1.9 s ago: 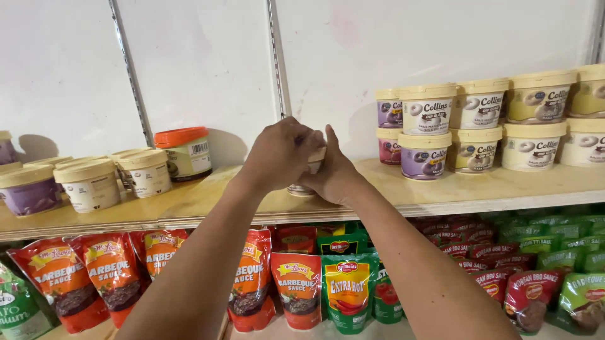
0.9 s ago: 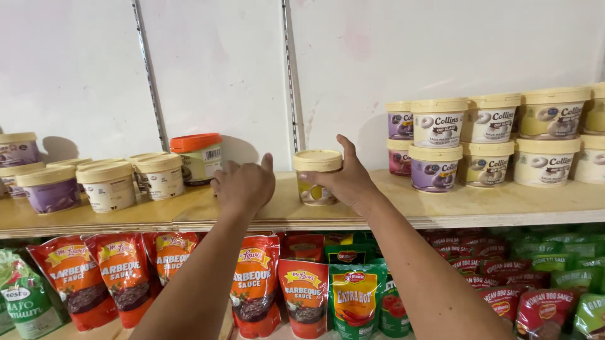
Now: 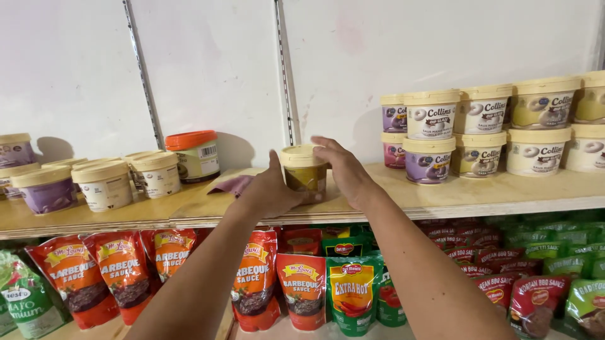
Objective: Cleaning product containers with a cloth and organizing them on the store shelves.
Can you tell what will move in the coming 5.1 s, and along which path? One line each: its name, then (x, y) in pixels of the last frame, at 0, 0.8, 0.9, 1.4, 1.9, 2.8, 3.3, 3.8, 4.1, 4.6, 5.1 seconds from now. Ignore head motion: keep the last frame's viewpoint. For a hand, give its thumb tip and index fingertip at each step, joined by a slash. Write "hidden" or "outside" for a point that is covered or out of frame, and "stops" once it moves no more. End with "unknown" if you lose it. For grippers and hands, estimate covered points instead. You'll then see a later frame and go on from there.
pink-purple cleaning cloth: (233, 185) (228, 178) (226, 176) (223, 179) (224, 180) (217, 185) (221, 172) (225, 158) (206, 173) (178, 179) hidden
yellow Collins tub with cream lid: (304, 172) (329, 160) (330, 158) (349, 153) (359, 151) (366, 147) stops
left hand: (317, 199)/(268, 155) (289, 181)/(276, 182) (288, 180)/(276, 180) (283, 178)/(269, 169) (283, 180)/(269, 173) (260, 176)/(233, 175) (233, 160)/(230, 167) (225, 154)/(228, 157) (220, 167)/(218, 175) (197, 175)/(198, 170) (128, 238)/(139, 234)
right hand: (322, 143)/(313, 139) (316, 144)/(335, 128) (328, 154)/(331, 130) (349, 152)/(346, 135) (366, 146)/(354, 135) (309, 158)/(311, 138) (306, 177)/(312, 169) (312, 175)/(320, 175) (318, 172)/(326, 173) (200, 214)/(199, 191) (118, 250)/(105, 225)

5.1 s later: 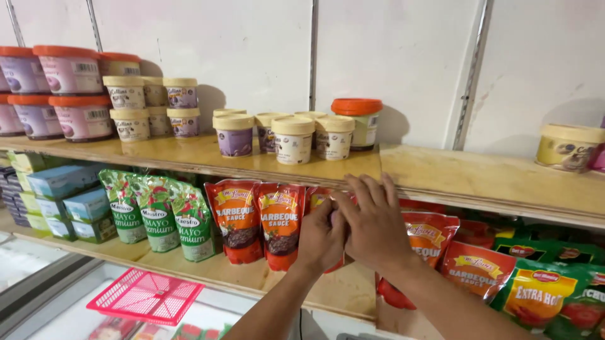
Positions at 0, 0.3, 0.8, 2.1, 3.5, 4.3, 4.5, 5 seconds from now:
left hand: (341, 209)/(345, 206) (331, 204)/(342, 217) (330, 190)/(337, 192) (315, 212)/(315, 237) (309, 216)/(312, 240) (307, 215)/(308, 237) (298, 205)/(301, 215) (304, 165)/(298, 147)
right hand: (340, 219)/(335, 193) (339, 218)/(321, 191) (315, 169)/(318, 146) (307, 170)/(327, 155) (306, 173)/(327, 157) (306, 175)/(330, 156) (307, 175)/(329, 153) (316, 185)/(307, 166)

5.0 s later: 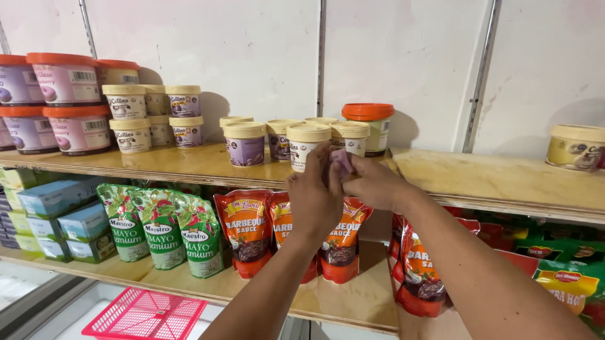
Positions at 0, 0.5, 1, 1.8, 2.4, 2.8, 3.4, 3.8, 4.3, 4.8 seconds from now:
pink-purple cleaning cloth: (341, 162) (355, 141) (289, 156) (344, 169) (397, 148) (442, 142) (440, 147) stops
white Collins tub with cream lid: (307, 146) (306, 144) (310, 132) (354, 124) (458, 150) (528, 166) (568, 162) (579, 89) (565, 112) (569, 110)
left hand: (336, 166)/(328, 146) (326, 159)/(295, 159) (320, 165)/(290, 132) (339, 114)/(361, 132) (421, 154)/(413, 155) (471, 169)/(446, 163) (459, 163)/(439, 157) (465, 166)/(447, 172) stops
right hand: (342, 185)/(329, 166) (345, 146)/(355, 133) (309, 146)/(297, 131) (369, 149)/(375, 112) (455, 129)/(470, 121) (537, 156)/(567, 145) (556, 157)/(582, 140) (576, 79)/(598, 69) (581, 108)/(581, 92) outside

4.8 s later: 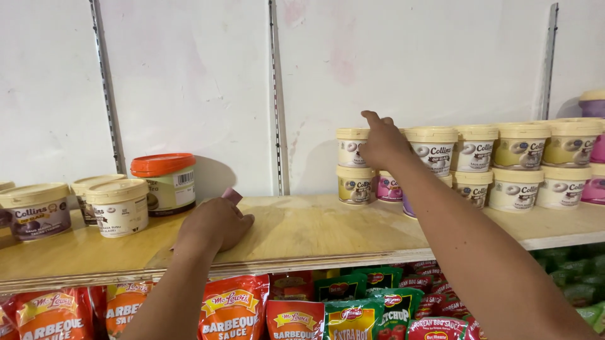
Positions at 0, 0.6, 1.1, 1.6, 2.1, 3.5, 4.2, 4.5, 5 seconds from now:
pink-purple cleaning cloth: (231, 197) (231, 198) (234, 200) (144, 169) (90, 180) (118, 175) (92, 157) (163, 170) (290, 239)
white Collins tub with cream lid: (119, 208) (119, 208) (119, 208) (119, 208) (99, 215) (81, 202) (89, 185) (80, 176) (292, 195)
left hand: (249, 219)/(238, 222) (249, 220)/(237, 218) (249, 221)/(238, 201) (150, 170)/(143, 140) (38, 199)/(37, 174) (88, 241)/(54, 184) (84, 200)/(108, 178) (58, 173)/(116, 156) (296, 210)/(275, 202)
right hand: (368, 146)/(361, 113) (346, 188)/(384, 138) (339, 187)/(375, 137) (148, 167)/(153, 160) (99, 202)/(111, 179) (103, 125)/(115, 152) (91, 105)/(91, 132) (147, 160)/(148, 180) (266, 194)/(295, 154)

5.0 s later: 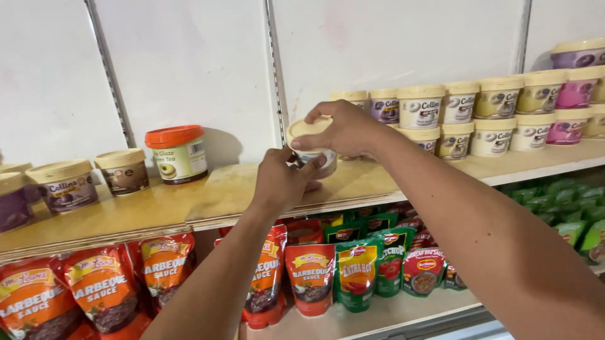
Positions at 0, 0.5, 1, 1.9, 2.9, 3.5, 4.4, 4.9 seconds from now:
pink-purple cleaning cloth: (313, 185) (296, 193) (292, 193) (244, 144) hidden hidden (264, 201) (264, 201)
white Collins tub with cream lid: (313, 147) (364, 156) (373, 152) stops
purple Collins tub with cream lid: (11, 202) (11, 202) (11, 202) (11, 202) (99, 153) (107, 145) (265, 135) (365, 115)
left hand: (318, 158)/(296, 157) (315, 175)/(293, 188) (317, 174)/(292, 189) (194, 97)/(222, 102) (106, 179)/(76, 153) (31, 139)/(96, 128) (238, 146)/(236, 138) (354, 175)/(331, 161)
right hand: (295, 145)/(311, 112) (361, 160)/(369, 139) (373, 154)/(377, 135) (233, 149)/(216, 157) outside (129, 113)/(122, 113) (244, 133)/(263, 111) (352, 112)/(376, 93)

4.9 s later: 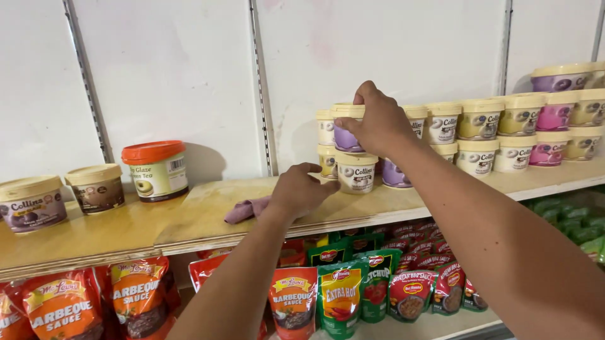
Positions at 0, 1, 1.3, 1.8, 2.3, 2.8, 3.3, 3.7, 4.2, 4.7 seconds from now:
pink-purple cleaning cloth: (248, 209) (248, 209) (248, 209) (248, 209) (269, 203) (244, 184) (134, 111) (112, 143) (217, 107) (291, 191)
white Collins tub with cream lid: (356, 172) (364, 161) (366, 161) (365, 162) (360, 168) stops
purple Collins tub with cream lid: (350, 127) (365, 123) (367, 124) (365, 125) (362, 127) stops
purple Collins tub with cream lid: (31, 203) (31, 203) (31, 203) (31, 203) (31, 203) (31, 203) (45, 160) outside (78, 133) (224, 180)
left hand: (338, 187)/(316, 172) (380, 178)/(349, 169) (381, 177)/(350, 168) (382, 178)/(345, 164) (352, 172)/(332, 180) (152, 168)/(120, 154) (68, 175)/outside (34, 158)/outside (35, 121)/(94, 118) (221, 178)/(191, 151)
right hand: (336, 124)/(361, 106) (363, 120)/(359, 104) (357, 122)/(357, 101) (363, 119)/(357, 106) (324, 116)/(324, 85) (187, 160)/(184, 162) (8, 121)/(16, 108) outside (130, 115)/(123, 128) (188, 165)/(218, 168)

